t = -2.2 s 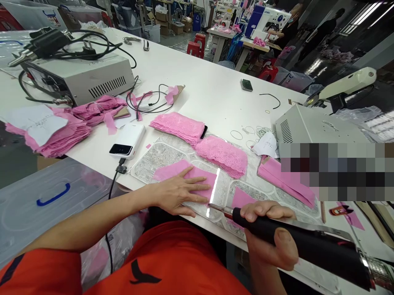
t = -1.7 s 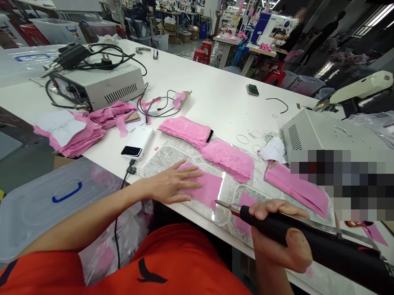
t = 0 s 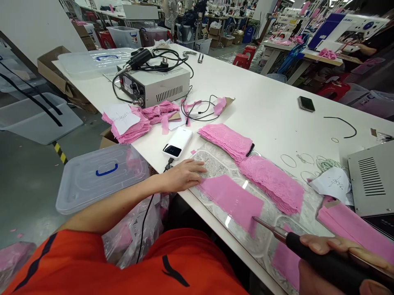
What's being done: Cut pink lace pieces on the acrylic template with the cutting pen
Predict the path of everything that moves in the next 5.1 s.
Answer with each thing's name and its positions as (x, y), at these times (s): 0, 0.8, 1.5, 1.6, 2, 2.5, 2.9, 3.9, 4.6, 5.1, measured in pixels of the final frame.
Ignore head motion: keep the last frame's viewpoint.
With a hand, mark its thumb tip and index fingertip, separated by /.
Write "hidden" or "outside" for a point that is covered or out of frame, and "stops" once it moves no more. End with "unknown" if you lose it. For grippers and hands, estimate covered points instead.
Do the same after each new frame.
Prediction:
black-handled cutting pen: hidden hidden (261, 208) (259, 206) (255, 205) (265, 204) (309, 202) (300, 192) outside outside
left hand: (201, 183)/(200, 185) (186, 179)/(200, 185) (184, 178)/(199, 184) (184, 179)/(198, 184) (183, 179)/(197, 185) (184, 178)/(199, 183) (209, 192)/(218, 190) (221, 191)/(226, 188) (226, 188)/(230, 183) (222, 186)/(229, 183)

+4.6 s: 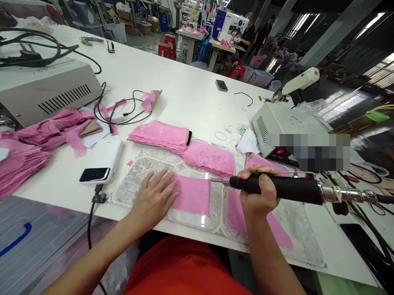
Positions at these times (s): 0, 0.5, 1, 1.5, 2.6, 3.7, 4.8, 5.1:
black-handled cutting pen: (283, 188) (279, 184) (292, 195) (288, 193) (293, 202) (258, 182) (239, 175) (235, 175)
left hand: (175, 191)/(179, 183) (171, 190)/(178, 183) (203, 228)/(210, 216) (205, 231)/(213, 220) (205, 234)/(213, 221) (166, 197)/(173, 189) (156, 207)/(165, 198) (154, 213)/(162, 202)
right hand: (260, 176)/(259, 173) (255, 173)/(256, 172) (268, 187)/(266, 181) (264, 184)/(262, 178) (265, 194)/(262, 188) (236, 172)/(238, 169) (218, 167)/(221, 166) (216, 166)/(218, 165)

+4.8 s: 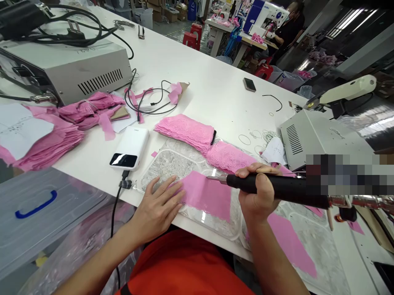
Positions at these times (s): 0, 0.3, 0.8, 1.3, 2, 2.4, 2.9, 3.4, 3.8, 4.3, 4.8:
black-handled cutting pen: (284, 188) (282, 188) (252, 183) (250, 182) (242, 184) (231, 192) (226, 192) outside outside (383, 242) (382, 240)
left hand: (179, 201)/(188, 194) (176, 207)/(185, 198) (169, 215)/(177, 203) (169, 215)/(176, 204) (165, 218)/(172, 206) (164, 220)/(171, 207) (163, 218)/(171, 207) (204, 224)/(220, 221) (256, 235)/(261, 226) stops
right hand: (257, 174)/(260, 174) (257, 173)/(259, 172) (228, 171)/(230, 170) (226, 171)/(229, 170) (218, 174)/(221, 172) (207, 182)/(209, 177) (199, 183)/(202, 180) (350, 216)/(345, 209) (364, 225)/(363, 219) (347, 219)/(348, 214) (343, 216)/(343, 214)

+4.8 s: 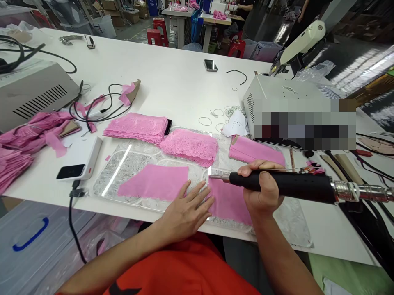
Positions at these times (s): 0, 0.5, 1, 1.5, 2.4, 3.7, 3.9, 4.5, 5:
black-handled cutting pen: (288, 184) (299, 191) (292, 190) (293, 197) (321, 199) (342, 201) (380, 217) (382, 217) outside
left hand: (209, 212)/(215, 200) (203, 223)/(211, 213) (203, 226)/(211, 215) (203, 228)/(212, 217) (212, 201)/(216, 191) (210, 199)/(217, 189) stops
right hand: (260, 172)/(262, 170) (271, 182)/(270, 175) (263, 181)/(263, 177) (269, 193)/(262, 185) (294, 186)/(294, 179) (309, 187)/(310, 183) (340, 198)/(337, 193) (336, 197)/(336, 194) (375, 225)/(367, 215)

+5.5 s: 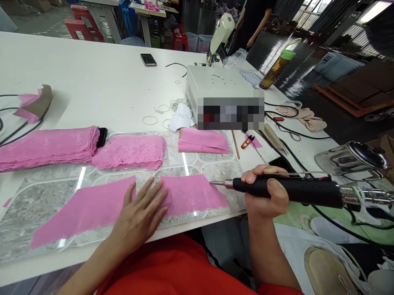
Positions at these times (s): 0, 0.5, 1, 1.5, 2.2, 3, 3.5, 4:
black-handled cutting pen: (292, 190) (286, 186) (303, 195) (310, 198) (334, 213) (284, 210) (252, 205) (252, 205)
pink lace piece: (191, 194) (191, 194) (191, 194) (191, 194) (191, 194) (179, 184) (132, 200) (95, 215)
left hand: (163, 205)/(170, 191) (163, 205)/(170, 191) (162, 205)/(169, 190) (161, 205)/(169, 190) (165, 209)/(173, 195) (212, 191)/(213, 193) (90, 192)/(91, 193) (40, 226)/(49, 223)
right hand: (269, 181)/(266, 174) (262, 178)/(262, 173) (279, 186)/(275, 179) (283, 188)/(280, 182) (298, 201)/(295, 195) (261, 205)/(262, 199) (154, 222)/(151, 216) (130, 215)/(125, 217)

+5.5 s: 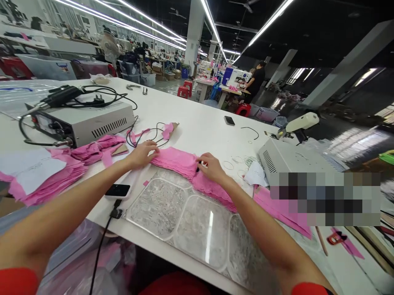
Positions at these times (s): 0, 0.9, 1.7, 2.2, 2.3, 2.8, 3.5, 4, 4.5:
pink lace piece: (214, 186) (220, 184) (219, 184) (212, 200) (209, 214) (204, 215) (203, 213) stops
left hand: (161, 153)/(159, 155) (215, 192)/(211, 186) (209, 186)/(209, 185) (189, 199)/(200, 197) (183, 209)/(194, 209) (183, 241)/(194, 239) (181, 244)/(192, 240) stops
right hand: (200, 164)/(196, 163) (227, 191)/(227, 195) (230, 191)/(230, 195) (230, 218)/(220, 217) (228, 235)/(217, 235) (203, 236)/(200, 239) (195, 233)/(194, 237) stops

